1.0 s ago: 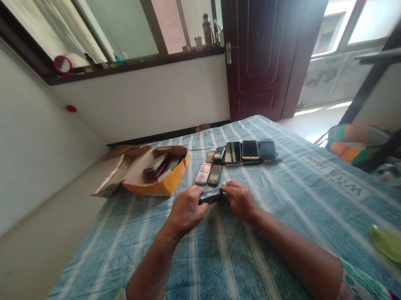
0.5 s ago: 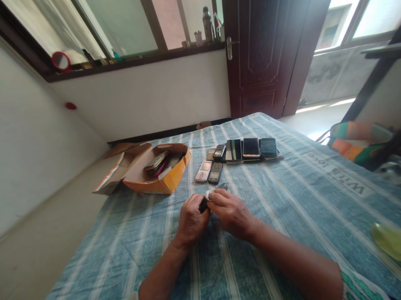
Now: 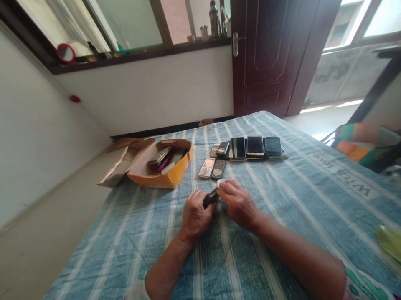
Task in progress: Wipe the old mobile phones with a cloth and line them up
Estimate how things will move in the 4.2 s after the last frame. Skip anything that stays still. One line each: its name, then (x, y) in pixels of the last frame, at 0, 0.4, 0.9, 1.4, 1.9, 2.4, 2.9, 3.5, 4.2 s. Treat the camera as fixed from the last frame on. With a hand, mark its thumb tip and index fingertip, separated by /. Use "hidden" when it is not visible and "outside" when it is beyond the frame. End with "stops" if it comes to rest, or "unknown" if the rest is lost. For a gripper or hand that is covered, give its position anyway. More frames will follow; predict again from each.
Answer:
small white cloth: (220, 183) (225, 179) (230, 180) (233, 184) (221, 182) (221, 182) (233, 189) (223, 179) (226, 186)
left hand: (211, 201)/(212, 201) (212, 201)/(212, 200) (211, 202)/(212, 199) (212, 201)/(212, 198) (216, 197)/(215, 196) (216, 197)/(215, 197) (216, 197)/(215, 195) (215, 196)/(214, 193) (216, 195)/(214, 192)
right hand: (223, 194)/(216, 200) (230, 188)/(219, 191) (234, 185)/(223, 184) (235, 185)/(227, 186) (225, 192)/(214, 193) (225, 192)/(217, 196) (232, 185)/(224, 183) (228, 186)/(217, 185) (228, 188)/(217, 186)

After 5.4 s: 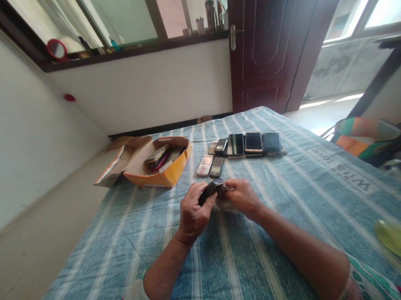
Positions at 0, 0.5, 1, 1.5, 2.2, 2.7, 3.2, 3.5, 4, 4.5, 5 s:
black and silver keypad phone: (211, 191) (210, 188) (206, 193) (203, 196) (208, 188) (207, 191) (210, 193) (211, 192) (211, 191) stops
small white cloth: (225, 197) (221, 185) (216, 182) (211, 184) (229, 188) (229, 190) (228, 186) (227, 185) (228, 186) stops
left hand: (214, 194)/(211, 188) (213, 193)/(211, 187) (211, 195)/(209, 190) (210, 196)/(209, 192) (208, 192)/(204, 187) (207, 197)/(204, 194) (209, 200)/(206, 199) (210, 199)/(208, 199) (209, 196)/(207, 191) (207, 194)/(205, 185) (207, 193)/(206, 188)
right hand: (222, 191)/(217, 194) (222, 186)/(212, 180) (223, 190)/(209, 187) (220, 194)/(204, 192) (229, 184)/(221, 182) (227, 185)/(218, 184) (228, 185)/(218, 183) (229, 186)/(217, 183) (229, 185)/(218, 183) stops

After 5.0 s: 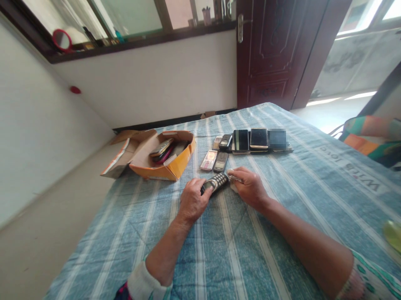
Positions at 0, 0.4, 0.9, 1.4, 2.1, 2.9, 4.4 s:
black and silver keypad phone: (215, 183) (216, 186) (220, 187) (215, 193) (216, 193) (221, 188) (226, 190)
small white cloth: (234, 182) (234, 180) (215, 189) (219, 186) (219, 189) (216, 189) (250, 179)
left hand: (210, 187)/(209, 182) (215, 197)/(213, 184) (216, 200)/(216, 178) (217, 200)/(217, 178) (219, 200)/(217, 177) (218, 199)/(218, 178) (218, 201)/(220, 182)
right hand: (234, 179)/(225, 177) (235, 179)/(225, 176) (217, 200)/(218, 208) (222, 194)/(221, 203) (223, 195)/(219, 203) (218, 197)/(217, 205) (249, 176)/(245, 166)

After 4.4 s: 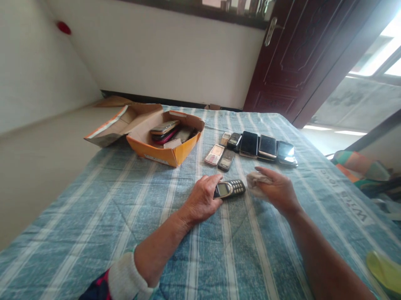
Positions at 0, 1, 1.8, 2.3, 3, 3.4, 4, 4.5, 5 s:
small white cloth: (256, 183) (241, 181) (242, 183) (237, 186) (238, 187) (239, 187) (234, 186) stops
left hand: (219, 198)/(224, 179) (219, 196)/(225, 182) (219, 198)/(226, 184) (220, 198)/(227, 185) (220, 199)/(227, 187) (220, 199)/(226, 185) (220, 199)/(226, 186) (221, 198)/(226, 182) (222, 197)/(226, 182)
right hand: (256, 180)/(253, 169) (245, 183)/(239, 185) (247, 186)/(244, 190) (245, 191)/(240, 194) (241, 191)/(235, 195) (246, 190)/(241, 195) (243, 188)/(238, 192) (236, 186)/(235, 192) (238, 187)/(235, 193)

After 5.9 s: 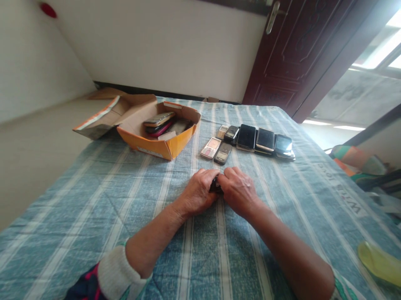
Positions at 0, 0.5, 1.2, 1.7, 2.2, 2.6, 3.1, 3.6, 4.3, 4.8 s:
black and silver keypad phone: (216, 185) (215, 183) (225, 182) (223, 183) (226, 184) (223, 183) stops
small white cloth: hidden hidden hidden (233, 179) (235, 189) (230, 181) (229, 181) (234, 179) (242, 176) (248, 184)
right hand: (223, 182)/(221, 185) (224, 183)/(222, 185) (243, 177)/(239, 180) (241, 182)/(237, 185) (244, 193)/(239, 198) (238, 182)/(234, 186) (240, 187)/(235, 191) (238, 184)/(233, 188) (240, 171)/(238, 173) (245, 170)/(245, 167)

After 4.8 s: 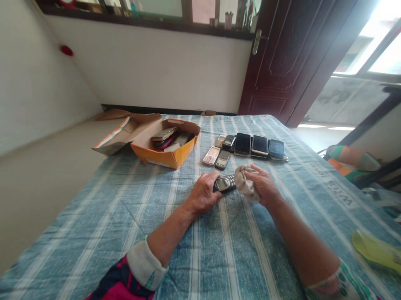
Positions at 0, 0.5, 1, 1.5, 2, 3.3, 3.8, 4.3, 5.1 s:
small white cloth: (246, 183) (239, 185) (242, 175) (235, 181) (234, 184) (230, 183) (231, 183) (234, 180) (226, 181)
right hand: (242, 171)/(242, 169) (242, 178)/(236, 172) (242, 175)/(241, 165) (234, 190)/(229, 183) (237, 184)/(231, 188) (236, 183)/(231, 190) (235, 184)/(232, 191) (241, 181)/(236, 189) (230, 184)/(227, 190)

